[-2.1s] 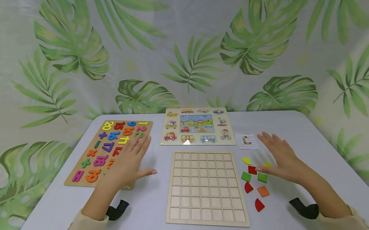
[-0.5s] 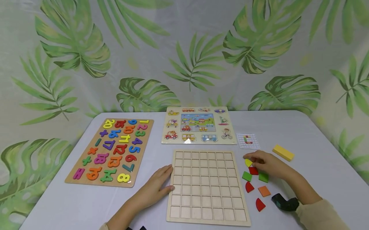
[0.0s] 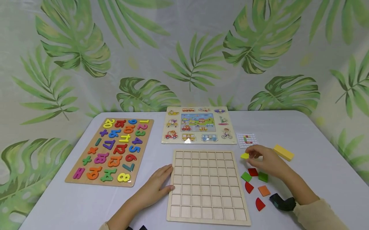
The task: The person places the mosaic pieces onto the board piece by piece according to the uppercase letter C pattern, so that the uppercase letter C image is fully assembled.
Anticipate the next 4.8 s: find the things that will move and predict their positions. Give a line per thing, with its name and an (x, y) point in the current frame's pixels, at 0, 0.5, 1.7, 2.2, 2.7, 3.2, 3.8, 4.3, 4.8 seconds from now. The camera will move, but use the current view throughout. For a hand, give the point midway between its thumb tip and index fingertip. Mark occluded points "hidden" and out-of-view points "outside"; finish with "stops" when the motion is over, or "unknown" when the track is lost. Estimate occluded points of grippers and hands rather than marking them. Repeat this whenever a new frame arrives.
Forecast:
yellow quarter-circle mosaic piece: (245, 156) (212, 152) (196, 163) stops
red square mosaic piece: (253, 172) (253, 172) (253, 172) (253, 172) (253, 172) (254, 173) (249, 163) (218, 154) (207, 161)
right hand: (247, 156) (215, 152) (198, 161) (206, 156) (242, 162) (252, 172) (248, 164) (220, 155) (207, 161)

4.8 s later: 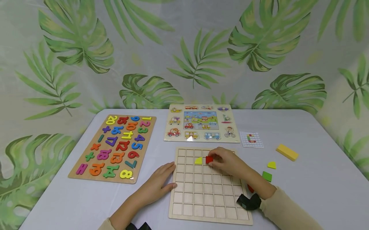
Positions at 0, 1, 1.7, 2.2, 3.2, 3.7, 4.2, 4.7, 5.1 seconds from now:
yellow quarter-circle mosaic piece: (272, 165) (272, 165) (272, 165) (272, 165) (269, 164) (237, 158) (216, 156) (216, 161) (215, 162)
right hand: (209, 160) (208, 161) (236, 153) (266, 162) (266, 165) (237, 158) (215, 156) (215, 159) (216, 161)

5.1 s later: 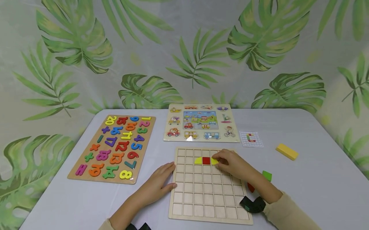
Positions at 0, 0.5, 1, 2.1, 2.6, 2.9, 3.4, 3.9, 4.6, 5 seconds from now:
green square mosaic piece: (267, 176) (267, 176) (267, 176) (235, 159) (204, 166) (202, 168) (199, 168) stops
right hand: (215, 161) (240, 155) (262, 169) (236, 159) (206, 164) (203, 168) (202, 167) (201, 168) (218, 161) (243, 167)

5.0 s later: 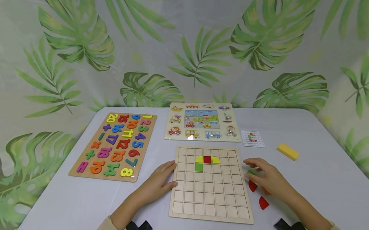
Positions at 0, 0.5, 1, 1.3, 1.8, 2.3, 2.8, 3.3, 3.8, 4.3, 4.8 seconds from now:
green square mosaic piece: (251, 172) (250, 174) (252, 171) (251, 170) (250, 168) (214, 169) (202, 175) (200, 176) stops
right hand: (244, 167) (249, 170) (251, 170) (251, 171) (249, 168) (217, 169) (203, 175) (202, 176) (203, 176) (230, 169) (254, 184)

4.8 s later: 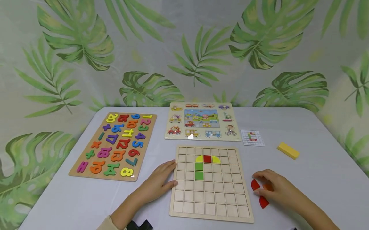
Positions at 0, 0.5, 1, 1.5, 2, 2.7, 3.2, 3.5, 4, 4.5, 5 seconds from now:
red quarter-circle mosaic piece: (255, 185) (253, 182) (222, 180) (202, 185) stops
orange square mosaic piece: (268, 187) (268, 187) (268, 187) (268, 187) (268, 187) (268, 187) (268, 187) (268, 187) (265, 186) (232, 179) (213, 186)
right hand: (254, 183) (251, 181) (223, 180) (202, 184) (201, 184) (216, 180) (257, 180) (266, 185) (266, 186) (234, 181) (213, 185)

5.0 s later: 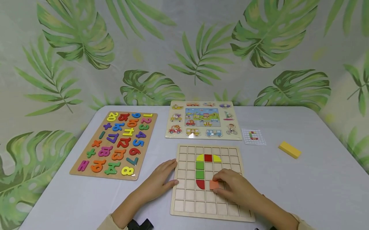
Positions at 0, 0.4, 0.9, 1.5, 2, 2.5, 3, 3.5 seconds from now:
red quarter-circle mosaic piece: (264, 200) (264, 200) (264, 200) (264, 200) (262, 199) (258, 190) (256, 191) (254, 187)
right hand: (214, 184) (214, 184) (214, 182) (253, 189) (263, 198) (252, 186) (258, 190) (252, 188)

